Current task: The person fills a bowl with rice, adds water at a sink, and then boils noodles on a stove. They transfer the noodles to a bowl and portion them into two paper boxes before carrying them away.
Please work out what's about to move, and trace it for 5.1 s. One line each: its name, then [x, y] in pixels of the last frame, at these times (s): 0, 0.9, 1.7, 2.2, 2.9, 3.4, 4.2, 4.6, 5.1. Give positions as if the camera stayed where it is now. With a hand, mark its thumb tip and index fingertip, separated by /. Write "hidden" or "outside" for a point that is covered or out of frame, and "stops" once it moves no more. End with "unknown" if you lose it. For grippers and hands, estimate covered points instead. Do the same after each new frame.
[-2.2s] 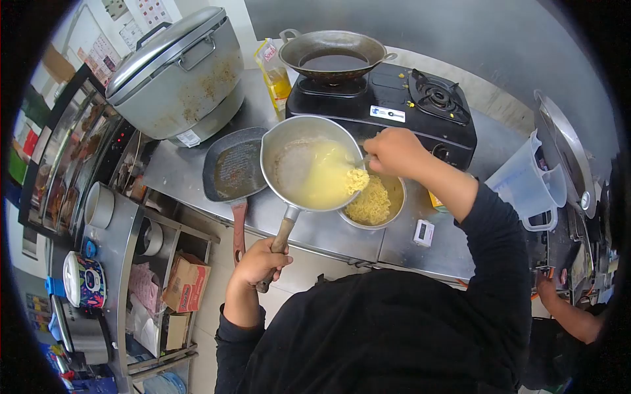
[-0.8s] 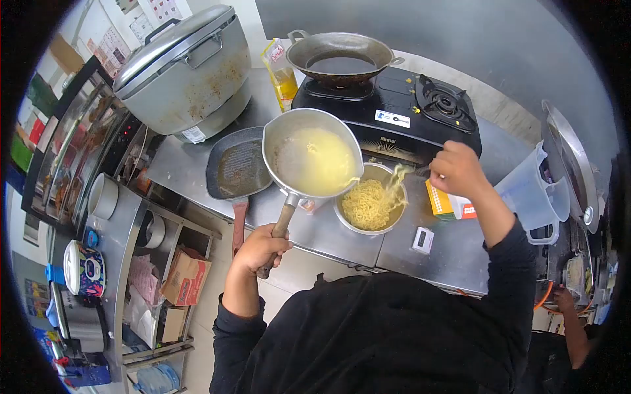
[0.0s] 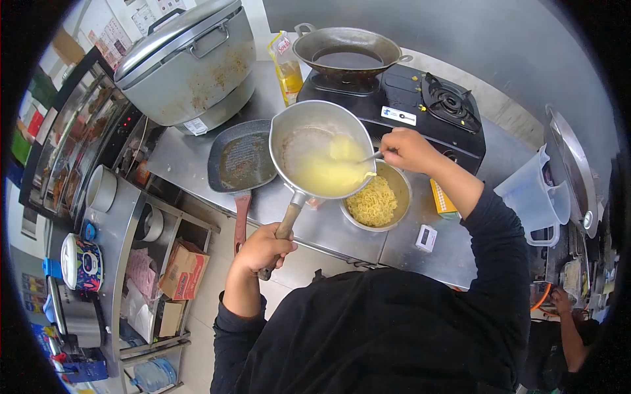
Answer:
metal saucepan with wooden handle: [320, 152] [330, 152] [325, 143] [335, 147] [331, 146] [329, 145] [330, 148] [333, 148] [329, 145]
metal spoon: [361, 160] [367, 178] [408, 158] [388, 161] [399, 174] [372, 157] [363, 181] [365, 182] [386, 184]
right hand: [386, 155]/[386, 151] [400, 172]/[399, 167] [446, 148]/[448, 146] [405, 149]/[410, 146] [432, 164]/[433, 159] [396, 158]/[400, 155] [399, 183]/[400, 177] [401, 185]/[402, 180] [421, 174]/[422, 176]

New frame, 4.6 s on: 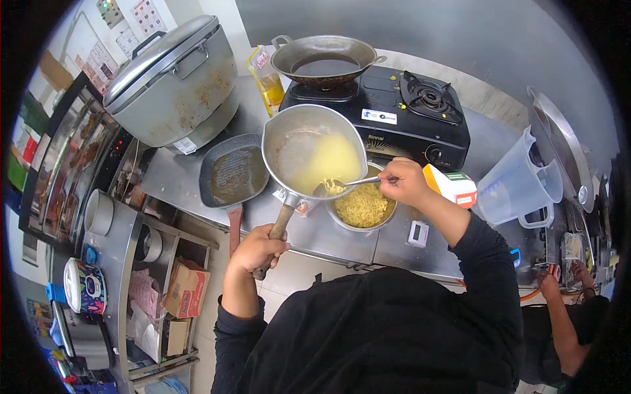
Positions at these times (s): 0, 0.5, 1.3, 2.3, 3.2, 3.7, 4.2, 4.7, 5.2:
metal saucepan with wooden handle: [314, 155] [310, 152] [318, 132] [317, 132] [322, 137] [333, 128] [441, 72] [445, 74] [442, 79]
metal spoon: [348, 184] [369, 184] [403, 149] [387, 169] [389, 172] [379, 194] [384, 205] [395, 206] [401, 199]
left hand: [288, 245]/[283, 243] [286, 242]/[281, 239] [284, 229]/[278, 225] [284, 224]/[280, 219] [290, 223]/[286, 219] [290, 219]/[286, 214] [400, 125]/[396, 125] [440, 105]/[434, 105] [438, 110]/[428, 120]
right hand: [383, 183]/[384, 178] [403, 170]/[405, 173] [442, 167]/[443, 165] [424, 162]/[425, 160] [423, 167]/[422, 165] [411, 201]/[409, 195] [401, 220]/[400, 216] [418, 222]/[414, 216] [417, 206]/[416, 205]

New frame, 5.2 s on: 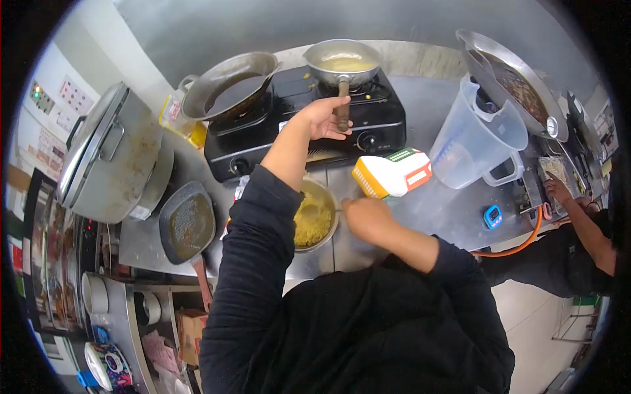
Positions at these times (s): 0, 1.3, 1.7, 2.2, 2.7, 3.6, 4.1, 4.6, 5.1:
metal saucepan with wooden handle: [342, 63] [326, 71] stops
metal spoon: [333, 210] [298, 229] [289, 223] [294, 244] [295, 223] [306, 241] [296, 229] [295, 239] [298, 229]
steel bowl of noodles: [310, 215] [302, 221] [301, 222] [300, 223] [300, 224] [303, 225] [303, 227] [309, 225] [302, 220]
left hand: [347, 99]/[343, 112] [272, 249]/[264, 240] [271, 249]/[264, 241] [270, 251]/[263, 243] [270, 252]/[263, 246] [270, 252]/[264, 246] [273, 255]/[267, 249] stops
right hand: [352, 212]/[353, 210] [314, 235]/[321, 230] [311, 233]/[318, 229] [314, 237]/[318, 234] [310, 222]/[320, 220] [323, 235]/[328, 234] [316, 231]/[323, 228] [314, 236]/[323, 236] [322, 236]/[327, 235]

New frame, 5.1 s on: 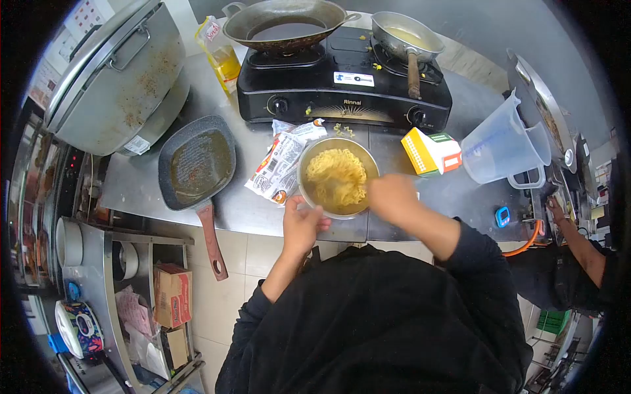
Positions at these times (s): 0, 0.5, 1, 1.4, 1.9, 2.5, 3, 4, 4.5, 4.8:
metal spoon: [349, 184] [349, 186] [351, 199] [373, 197] [354, 210] [350, 201] [359, 206] [357, 207] [364, 182] [361, 205]
right hand: [377, 196]/[379, 196] [371, 189]/[378, 190] [368, 200]/[371, 201] [388, 198]/[392, 198] [372, 208]/[375, 208] [369, 204]/[376, 203] [372, 205]/[379, 202] [370, 206]/[376, 204] [392, 183]/[401, 182] [381, 203]/[383, 203]

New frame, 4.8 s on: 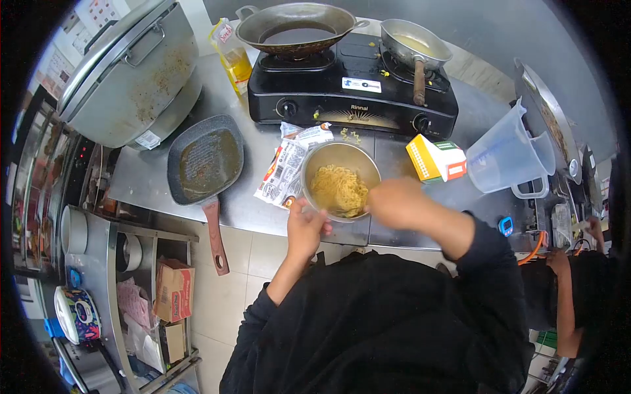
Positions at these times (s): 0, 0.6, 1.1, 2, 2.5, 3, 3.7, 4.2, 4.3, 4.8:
metal spoon: [363, 208] [352, 182] [371, 157] [353, 195] [371, 157] [349, 174] [344, 188] [355, 173] [362, 181] [341, 177]
steel bowl of noodles: [340, 181] [335, 180] [337, 179] [337, 179] [327, 179] [327, 178] [335, 183] stops
left hand: [324, 210]/[313, 202] [315, 207]/[306, 201] [317, 206]/[308, 198] [323, 210]/[314, 200] [312, 209]/[302, 201] [310, 209]/[303, 204] [306, 207]/[298, 198] [311, 207]/[303, 200] [312, 208]/[305, 202] [313, 211]/[304, 206]
right hand: [382, 206]/[384, 206] [366, 182]/[370, 176] [392, 168]/[393, 166] [363, 192]/[368, 194] [396, 169]/[400, 172] [365, 176]/[371, 177] [358, 196]/[359, 196] [377, 179]/[379, 179] [373, 189]/[376, 188] [365, 180]/[368, 177]

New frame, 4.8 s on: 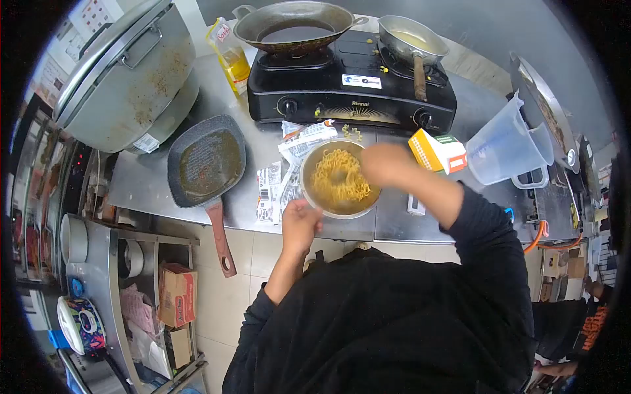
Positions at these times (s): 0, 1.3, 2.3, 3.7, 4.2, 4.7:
metal spoon: [347, 173] [365, 198] [365, 198] [359, 195] [364, 177] [376, 188]
printed paper food box: [438, 153] [471, 171] [470, 171] [405, 137] stops
printed paper food box: hidden [437, 178] [475, 185] [458, 169] stops
left hand: [320, 208]/[311, 203] [383, 241]/[382, 222] [454, 226]/[459, 221] [310, 211]/[297, 196] [313, 205]/[301, 186] [318, 199]/[307, 178]
right hand: [371, 175]/[374, 172] [476, 200]/[481, 203] [468, 231]/[472, 231] [368, 201]/[367, 188] [382, 181]/[379, 179] [403, 185]/[392, 187]

